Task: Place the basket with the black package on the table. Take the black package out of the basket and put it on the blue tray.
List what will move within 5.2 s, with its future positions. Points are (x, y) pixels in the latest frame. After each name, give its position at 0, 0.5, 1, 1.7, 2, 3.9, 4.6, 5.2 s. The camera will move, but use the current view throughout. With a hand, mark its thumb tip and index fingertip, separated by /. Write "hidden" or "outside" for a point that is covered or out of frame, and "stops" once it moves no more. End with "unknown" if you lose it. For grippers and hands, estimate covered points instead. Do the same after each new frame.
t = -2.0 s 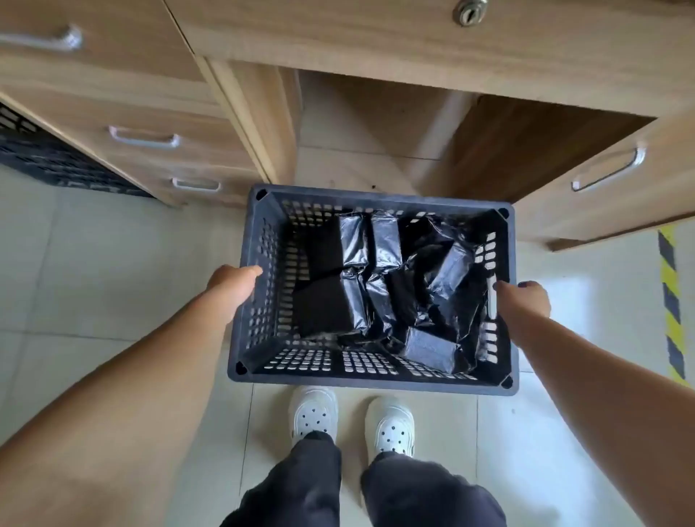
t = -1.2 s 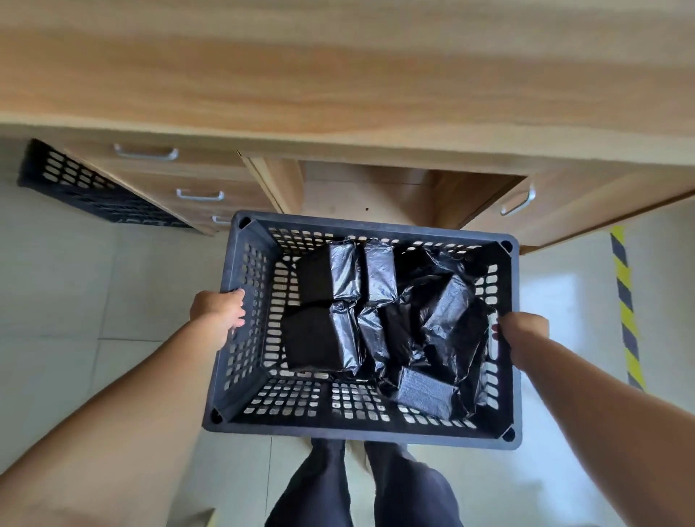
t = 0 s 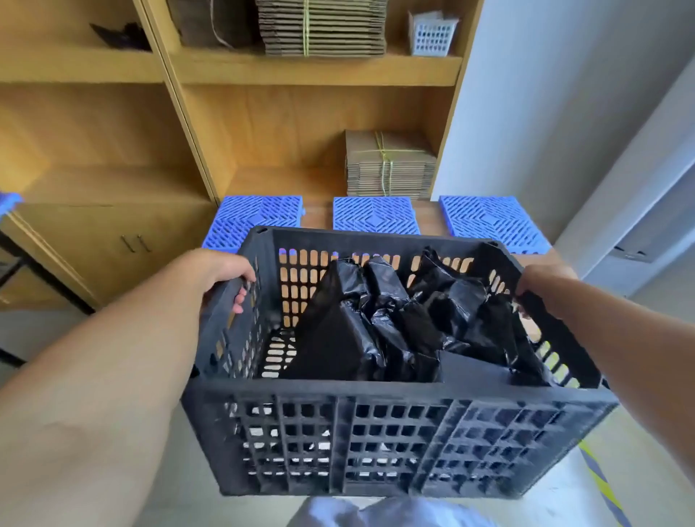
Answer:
black plastic basket: (391, 353) (399, 281) (395, 260) (388, 249) stops
black package with small barcode label: (339, 346) (339, 346) (339, 346) (339, 346) (339, 346) (358, 173) (478, 122) (514, 149)
left hand: (252, 286)/(247, 295) (269, 228)/(262, 231) (286, 227)/(282, 234) (339, 152)/(323, 140) (401, 200)/(380, 211) (309, 134)/(336, 142) (467, 143)/(463, 143) (470, 150)/(463, 154)
right hand: (526, 297)/(526, 286) (512, 221)/(517, 225) (496, 212)/(494, 219) (472, 204)/(471, 169) (440, 227)/(425, 202) (402, 202)/(394, 216) (494, 158)/(492, 169) (525, 175)/(527, 178)

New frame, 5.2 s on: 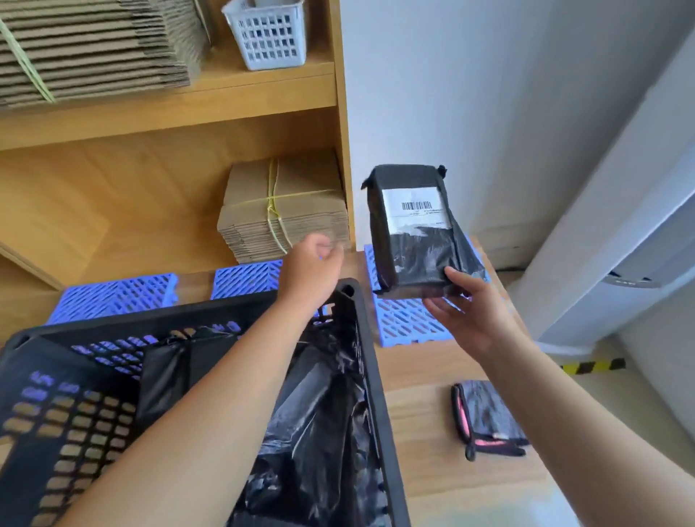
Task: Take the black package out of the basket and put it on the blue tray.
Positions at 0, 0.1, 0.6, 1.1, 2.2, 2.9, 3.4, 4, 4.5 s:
black package with small barcode label: (417, 231) (424, 257) (398, 265) (400, 274) (392, 266) stops
black package with torn white label: (163, 375) (163, 375) (163, 375) (163, 375) (156, 405) (116, 422) (58, 434) (87, 342) (280, 294)
left hand: (340, 243)/(336, 244) (338, 265)/(336, 286) (333, 265)/(331, 294) (332, 264)/(330, 292) (155, 380)/(130, 366) (116, 392)/(80, 386) (36, 429)/(46, 357) outside/(20, 325) (230, 321)/(272, 302)
right hand: (441, 275)/(445, 279) (443, 286)/(447, 291) (414, 291)/(418, 295) (414, 300)/(422, 311) (207, 426)/(203, 431) (88, 479)/(126, 409) (121, 416)/(131, 392) (161, 396)/(185, 375) (281, 328)/(309, 317)

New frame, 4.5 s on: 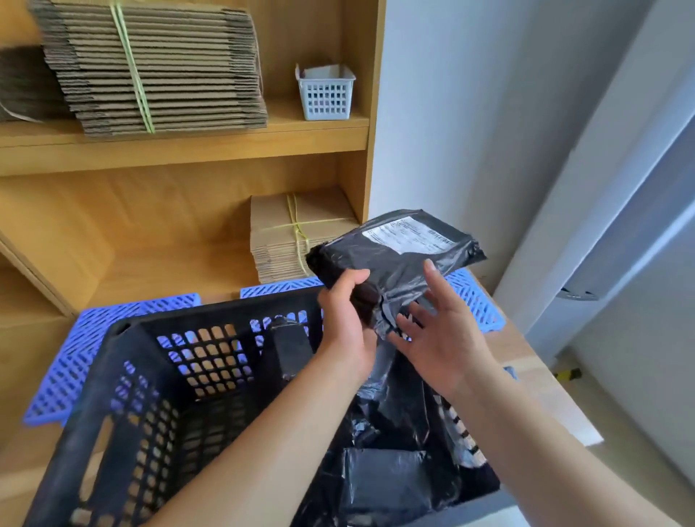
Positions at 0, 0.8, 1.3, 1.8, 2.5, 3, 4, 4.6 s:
black package with torn white label: (393, 259) (465, 232) (490, 251) (469, 274) (456, 280) stops
black package with arch-torn label: (287, 350) (287, 350) (287, 350) (287, 350) (287, 350) (287, 350) (280, 351) (228, 379)
left hand: (377, 269)/(371, 274) (463, 260)/(454, 263) (493, 262)/(455, 245) (415, 283)/(404, 277) (412, 279)/(405, 276) (419, 265)/(423, 265) (249, 335)/(260, 359) (162, 332)/(203, 365)
right hand: (418, 268)/(404, 280) (516, 254)/(497, 257) (519, 278)/(514, 279) (486, 293)/(485, 296) (471, 298)/(472, 308) (447, 300)/(445, 303) (266, 370)/(299, 340) (265, 418)/(222, 358)

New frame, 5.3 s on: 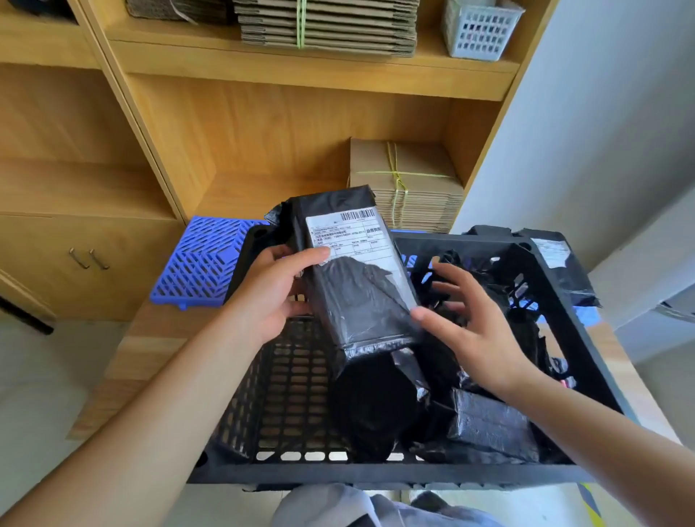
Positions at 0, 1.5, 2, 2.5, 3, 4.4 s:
black package with arch-torn label: (350, 272) (568, 200) (530, 239) (517, 247) (518, 241) (518, 241)
crinkled black package with large label: (378, 397) (378, 397) (378, 397) (378, 397) (378, 397) (375, 337)
left hand: (329, 252)/(311, 247) (537, 187)/(541, 202) (493, 222)/(491, 245) (510, 225)/(500, 243) (470, 236)/(477, 239) (336, 286)/(337, 286)
right hand: (410, 311)/(429, 263) (609, 239)/(591, 242) (549, 258)/(549, 263) (532, 260)/(530, 271) (562, 272)/(559, 261) (395, 345)/(401, 304)

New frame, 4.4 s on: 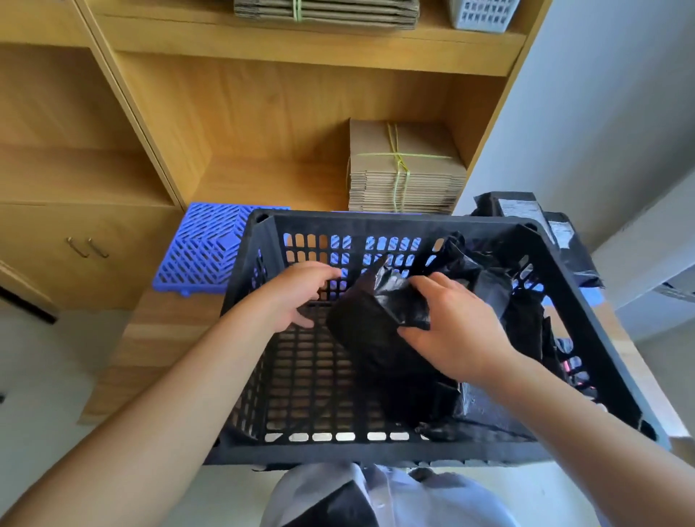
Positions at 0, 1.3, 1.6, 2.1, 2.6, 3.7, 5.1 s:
crinkled black package with large label: (380, 321) (513, 227) (578, 217) (621, 226) (576, 232) stops
black package with ripped label: (459, 343) (459, 343) (459, 343) (459, 343) (459, 343) (459, 343) (399, 363)
left hand: (341, 271)/(341, 271) (478, 194)/(491, 194) (555, 189)/(555, 196) (537, 215)/(527, 228) (533, 213)/(525, 225) (484, 264)/(496, 264) (366, 332)/(400, 333)
right hand: (401, 328)/(406, 288) (569, 267)/(542, 268) (617, 263)/(597, 256) (623, 256)/(624, 256) (588, 253)/(584, 259) (547, 291)/(541, 289) (432, 339)/(434, 324)

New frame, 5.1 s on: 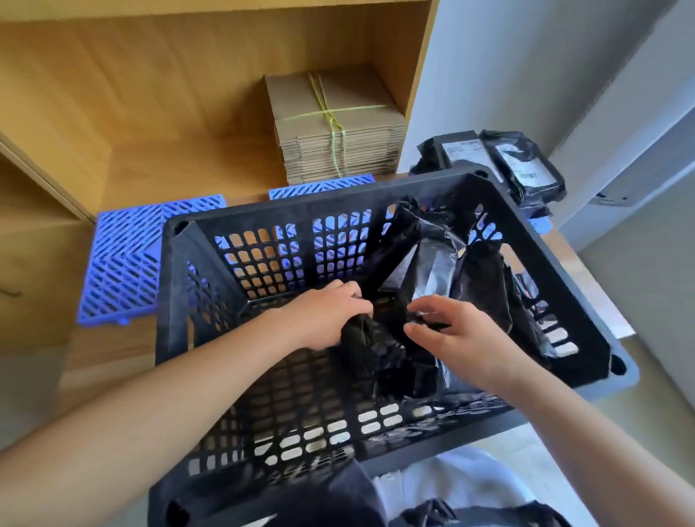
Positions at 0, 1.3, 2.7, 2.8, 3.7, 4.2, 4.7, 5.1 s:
black package with ripped label: (375, 348) (367, 254) (287, 119) (268, 119) (292, 208) (298, 195) stops
left hand: (334, 324)/(369, 317) (316, 266)/(308, 240) (270, 114)/(278, 132) (256, 114)/(263, 131) (291, 208)/(274, 222) (264, 199)/(257, 207) (288, 150)/(293, 143) (467, 303)/(416, 256)
right hand: (404, 323)/(403, 304) (455, 247)/(454, 254) (361, 131)/(359, 149) (343, 161)/(342, 171) (326, 172)/(345, 183) (331, 170)/(347, 180) (369, 171)/(364, 188) (461, 236)/(454, 244)

